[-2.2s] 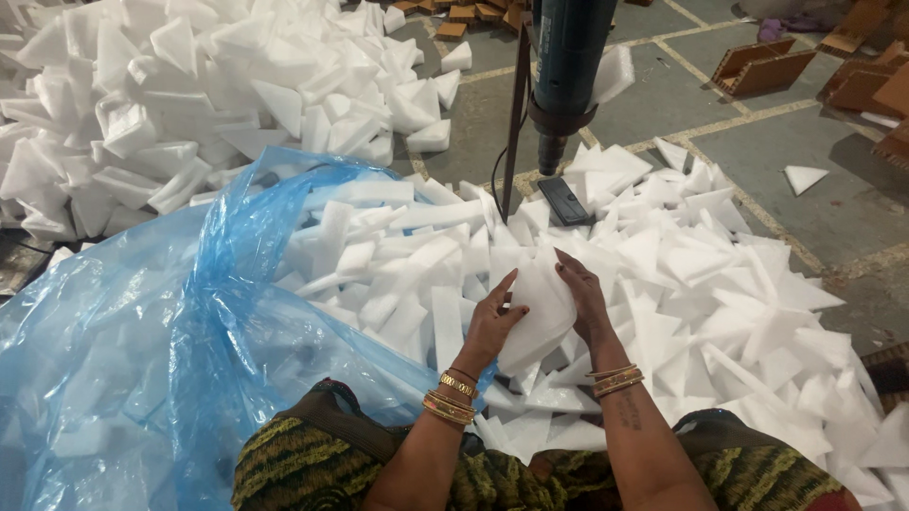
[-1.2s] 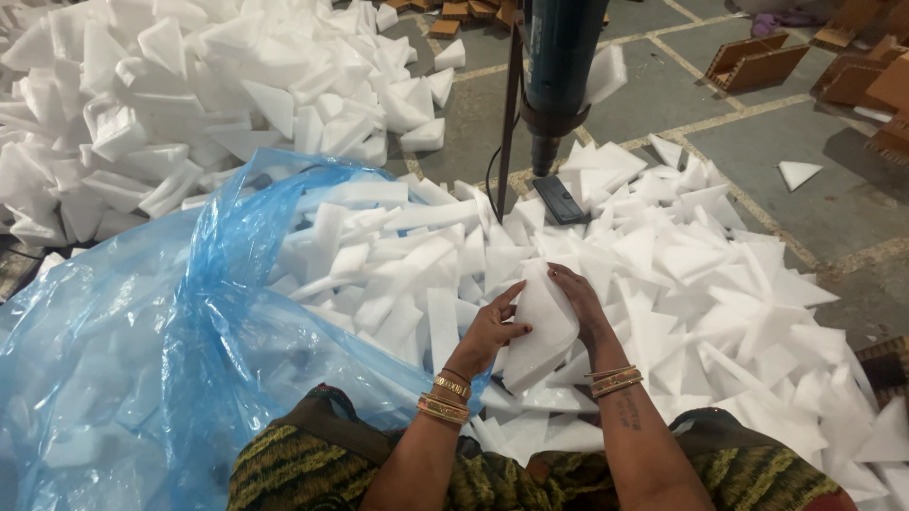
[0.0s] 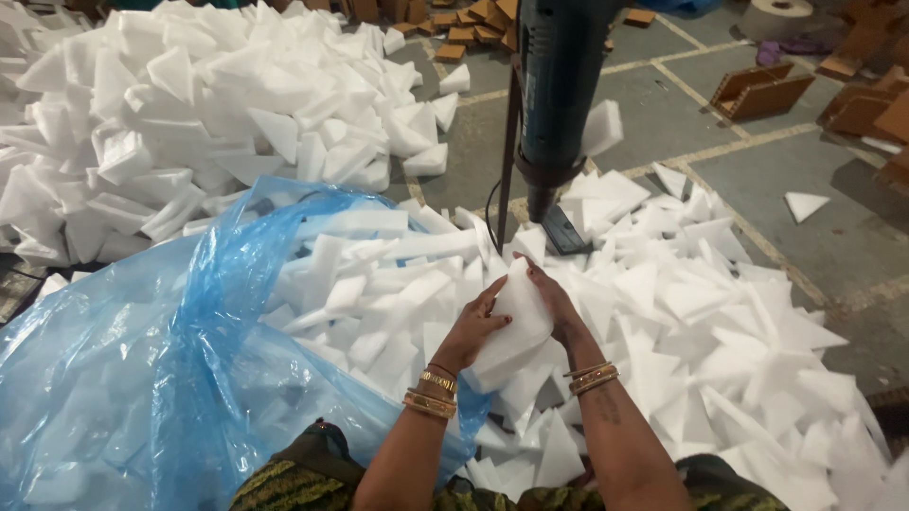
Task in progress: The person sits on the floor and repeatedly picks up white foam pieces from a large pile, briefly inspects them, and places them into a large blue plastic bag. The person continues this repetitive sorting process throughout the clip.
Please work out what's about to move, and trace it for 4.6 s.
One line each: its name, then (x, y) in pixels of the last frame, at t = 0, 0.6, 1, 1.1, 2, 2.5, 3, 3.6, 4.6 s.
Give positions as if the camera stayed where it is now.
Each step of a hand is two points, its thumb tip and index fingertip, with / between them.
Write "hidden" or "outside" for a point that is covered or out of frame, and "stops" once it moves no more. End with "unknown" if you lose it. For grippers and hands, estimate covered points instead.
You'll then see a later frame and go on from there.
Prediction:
white foam corner piece: (511, 324) (516, 366) (523, 384) (525, 385) (463, 348) (501, 344) (510, 357) (516, 346) (521, 331)
left hand: (508, 320)/(507, 278) (518, 368)/(519, 316) (525, 391)/(539, 339) (525, 395)/(541, 343) (445, 318)/(445, 298) (492, 346)/(486, 300) (509, 372)/(503, 315) (514, 357)/(509, 304) (522, 342)/(516, 287)
right hand: (531, 273)/(515, 258) (543, 303)/(521, 290) (565, 299)/(534, 287) (575, 297)/(542, 284) (486, 379)/(473, 332) (540, 310)/(525, 297) (532, 321)/(524, 305) (538, 299)/(526, 293) (535, 282)/(516, 266)

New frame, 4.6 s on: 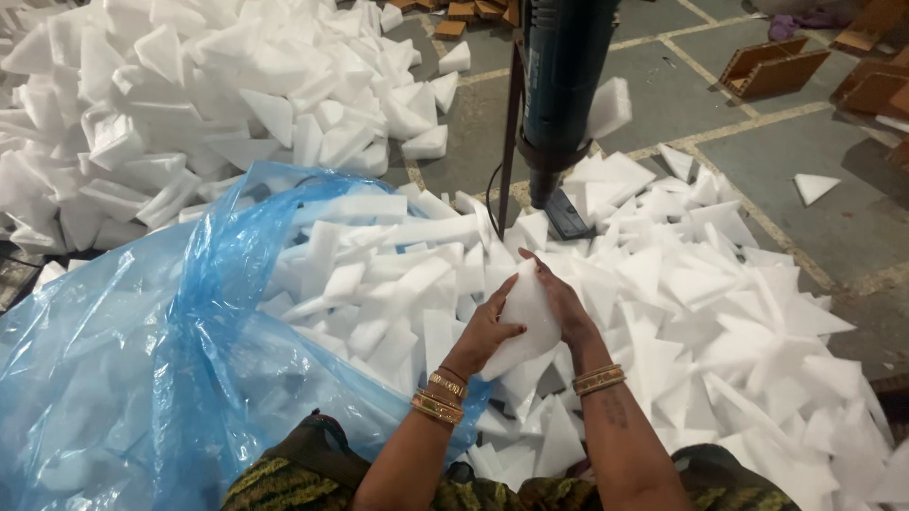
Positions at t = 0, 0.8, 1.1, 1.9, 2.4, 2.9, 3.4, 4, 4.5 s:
white foam corner piece: (524, 319) (519, 360) (516, 344) (457, 384) hidden hidden hidden hidden hidden
long white foam strip: (439, 343) (439, 343) (439, 343) (439, 343) (439, 343) (438, 358) (448, 366) (473, 361) (477, 355)
white foam triangle: hidden hidden hidden hidden hidden hidden (542, 418) (533, 379) (531, 311)
left hand: (524, 331)/(519, 275) (529, 356)/(533, 314) (512, 335)/(521, 306) (437, 348)/(450, 335) (355, 216)/(309, 187) (462, 366)/(435, 341) (475, 403)/(440, 359) (474, 363)/(463, 352) (474, 353)/(461, 306)
right hand: (539, 270)/(519, 253) (564, 286)/(530, 276) (567, 285)/(533, 286) (557, 310)/(540, 318) (542, 329)/(541, 333) (566, 388)/(589, 380) (533, 434)/(548, 415) (535, 374)/(544, 375) (549, 319)/(564, 303)

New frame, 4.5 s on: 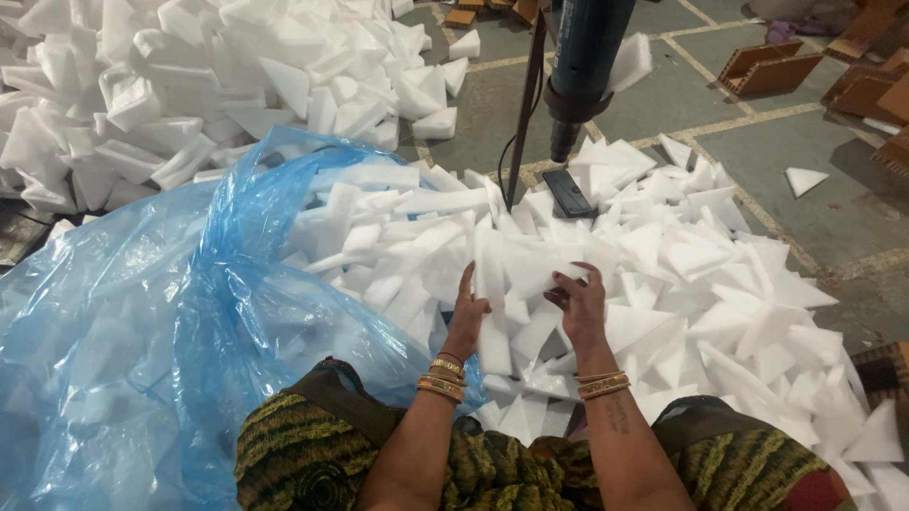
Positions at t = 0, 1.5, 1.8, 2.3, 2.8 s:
long white foam strip: (491, 301) (501, 312) (501, 314) (500, 314) (507, 311)
left hand: (485, 307)/(473, 265) (497, 290)/(494, 257) (499, 295)/(498, 258) (496, 295)/(495, 261) (501, 288)/(505, 255)
right hand: (557, 276)/(572, 263) (533, 286)/(532, 257) (532, 287)/(529, 261) (530, 288)/(526, 265) (536, 283)/(532, 259)

